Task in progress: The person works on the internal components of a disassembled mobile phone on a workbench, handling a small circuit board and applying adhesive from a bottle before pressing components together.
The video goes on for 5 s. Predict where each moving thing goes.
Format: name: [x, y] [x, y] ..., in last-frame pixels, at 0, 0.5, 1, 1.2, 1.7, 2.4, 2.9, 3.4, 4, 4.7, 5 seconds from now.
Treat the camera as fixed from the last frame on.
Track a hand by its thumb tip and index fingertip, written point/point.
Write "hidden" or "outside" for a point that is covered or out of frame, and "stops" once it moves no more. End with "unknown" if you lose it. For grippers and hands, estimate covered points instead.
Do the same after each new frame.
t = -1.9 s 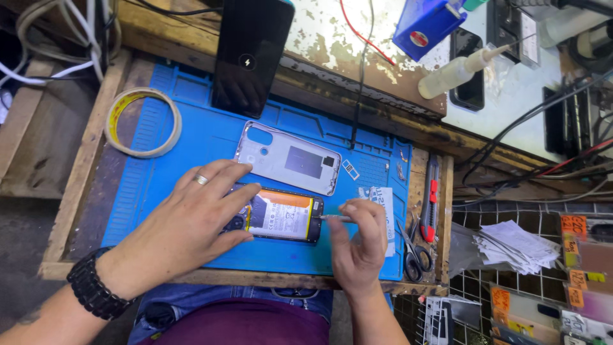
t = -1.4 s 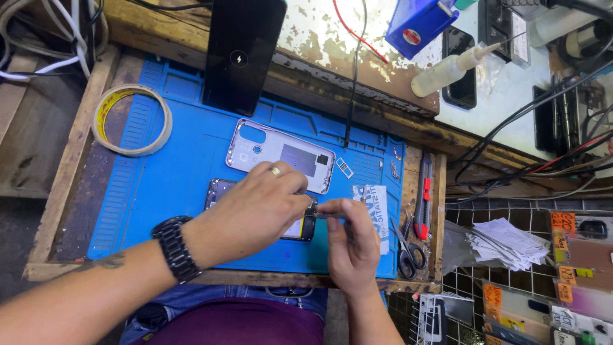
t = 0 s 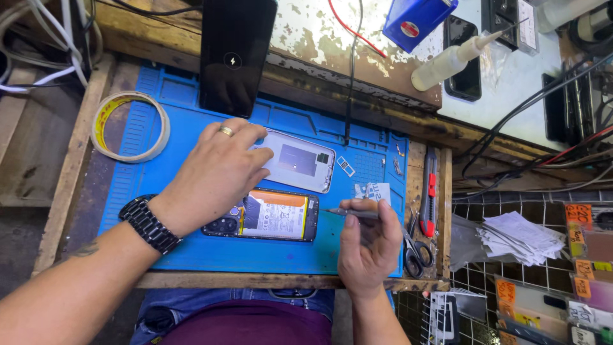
small precision screwdriver: [352, 213] [350, 205] [347, 203] [345, 198] [342, 192] [341, 202] [335, 202] [340, 197] stops
left hand: [266, 174]/[265, 159] [276, 172]/[269, 154] [328, 214]/[331, 203] [337, 207]/[340, 197] [338, 201]/[331, 196] [285, 245]/[299, 201] [279, 248]/[293, 211] [282, 249]/[298, 207] [311, 216]/[310, 212] [313, 213]/[312, 211] [313, 212]/[314, 208]
right hand: [351, 221]/[384, 201] [346, 213]/[374, 192] [337, 204]/[346, 194] [343, 202]/[352, 189] [337, 197]/[348, 181] [335, 200]/[347, 188] [332, 201]/[341, 182] [340, 196]/[351, 180] [342, 200]/[352, 179] [344, 197]/[353, 185] [340, 207]/[348, 186]

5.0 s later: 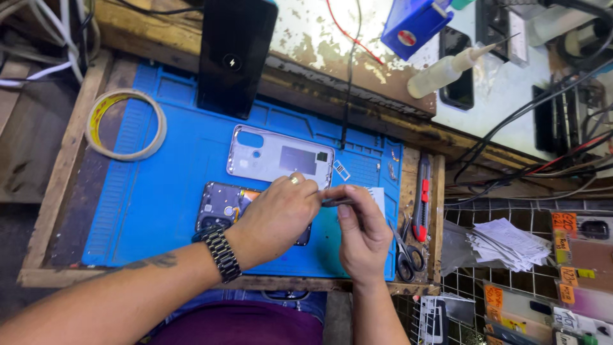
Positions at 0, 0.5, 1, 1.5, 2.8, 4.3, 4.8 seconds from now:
small precision screwdriver: [337, 202] [360, 205] [347, 220] [335, 224] [339, 219] stops
right hand: [335, 209]/[342, 189] [359, 210]/[386, 190] [341, 224]/[368, 210] [330, 226]/[343, 217] [327, 224]/[340, 212] [335, 226]/[357, 213] [335, 225]/[357, 211]

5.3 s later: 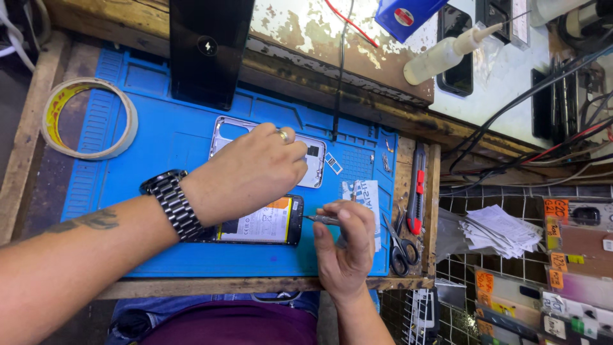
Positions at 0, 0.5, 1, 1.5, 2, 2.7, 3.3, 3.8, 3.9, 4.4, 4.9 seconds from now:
small precision screwdriver: [328, 219] [333, 216] [325, 212] [325, 214] [328, 215] [329, 217] [331, 217] [329, 220] [334, 219] [336, 216] [365, 229]
left hand: [289, 182]/[283, 178] [317, 226]/[316, 221] [317, 221]/[309, 213] [261, 254]/[273, 206] [262, 254]/[266, 218] [302, 234]/[307, 212] [305, 244]/[302, 236] [306, 311]/[304, 299] [303, 327]/[301, 314] [299, 228]/[301, 223] [307, 221]/[303, 218]
right hand: [323, 221]/[343, 206] [324, 217]/[337, 205] [321, 215]/[332, 201] [324, 216]/[335, 204] [326, 210]/[344, 193] [328, 218]/[340, 203] [330, 220]/[343, 204] [325, 226]/[340, 213] [329, 223]/[342, 207] [336, 225]/[357, 203] [354, 232]/[398, 220]

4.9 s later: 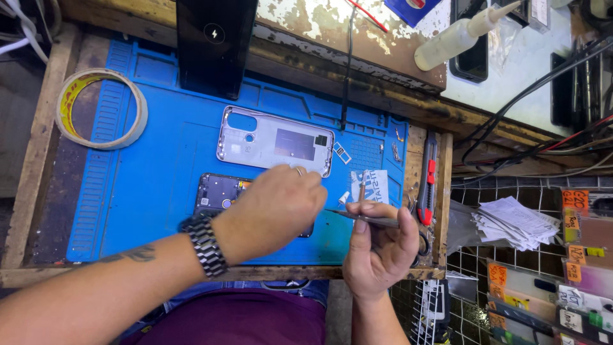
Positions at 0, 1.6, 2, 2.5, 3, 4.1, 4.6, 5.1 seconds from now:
small precision screwdriver: [369, 218] [403, 225] [345, 199] [342, 204] [336, 202] [328, 105] [344, 130] [362, 157]
purple banknotes: hidden [27, 115] [27, 115] [33, 226] [139, 147] outside hidden hidden
left hand: [310, 211]/[306, 208] [187, 167]/[178, 119] outside outside [130, 131]/[100, 107] outside outside [250, 32]/outside
right hand: [359, 222]/[403, 209] [392, 215]/[424, 213] [335, 199]/[369, 185] [332, 203]/[366, 190] [326, 183]/[331, 167] [315, 112]/[320, 82] [322, 102]/[324, 71] [373, 159]/[396, 141]

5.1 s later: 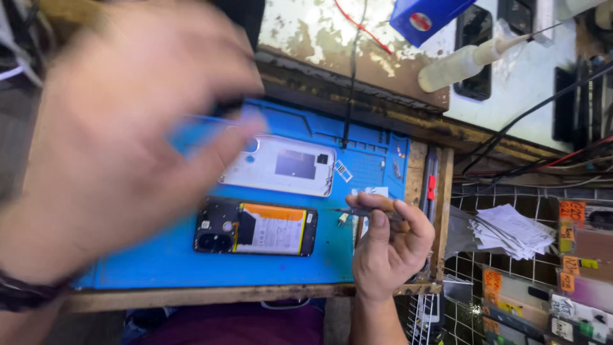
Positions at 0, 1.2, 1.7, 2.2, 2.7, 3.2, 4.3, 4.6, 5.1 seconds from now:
small precision screwdriver: [365, 212] [330, 261] [328, 262] [331, 256] [337, 253] [332, 265] [370, 277] [345, 280] [331, 282]
left hand: [254, 122]/[246, 67] [323, 264]/[318, 257] [310, 273]/[317, 249] [304, 273]/[315, 250] [304, 260]/[313, 250] [309, 259]/[303, 263] [309, 260]/[301, 259] [307, 259]/[300, 255] [301, 255]/[299, 249]
right hand: [376, 213]/[400, 199] [332, 261]/[341, 258] [329, 260]/[341, 254] [329, 258]/[350, 245] [336, 252]/[354, 243] [329, 259]/[339, 252] [365, 280]/[411, 275] [337, 280]/[375, 279] [330, 280]/[361, 284]

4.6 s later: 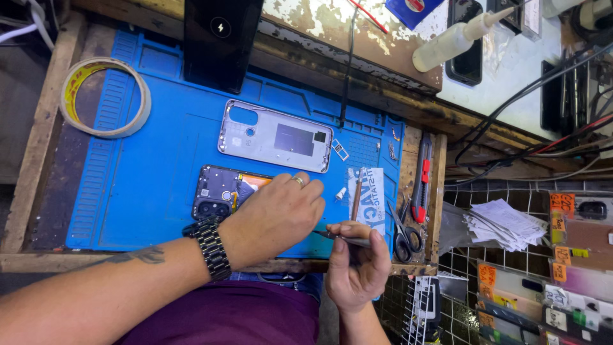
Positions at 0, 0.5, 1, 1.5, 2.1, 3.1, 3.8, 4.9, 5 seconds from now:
small precision screwdriver: [346, 239] [332, 239] [331, 240] [326, 240] [324, 235] [328, 233] [325, 232] [357, 239] [344, 239]
left hand: [308, 219]/[301, 216] [302, 215]/[300, 210] [302, 216]/[299, 207] [305, 188]/[304, 172] [300, 193]/[311, 175] [305, 235]/[303, 230] [302, 249]/[296, 235] [308, 212]/[297, 212] [301, 181]/[293, 181]
right hand: [337, 242]/[375, 233] [330, 242]/[362, 236] [324, 242]/[343, 231] [315, 235]/[338, 232] [316, 239]/[330, 231] [320, 236]/[335, 227] [328, 237]/[337, 225] [349, 244]/[396, 237] [333, 243]/[372, 235]

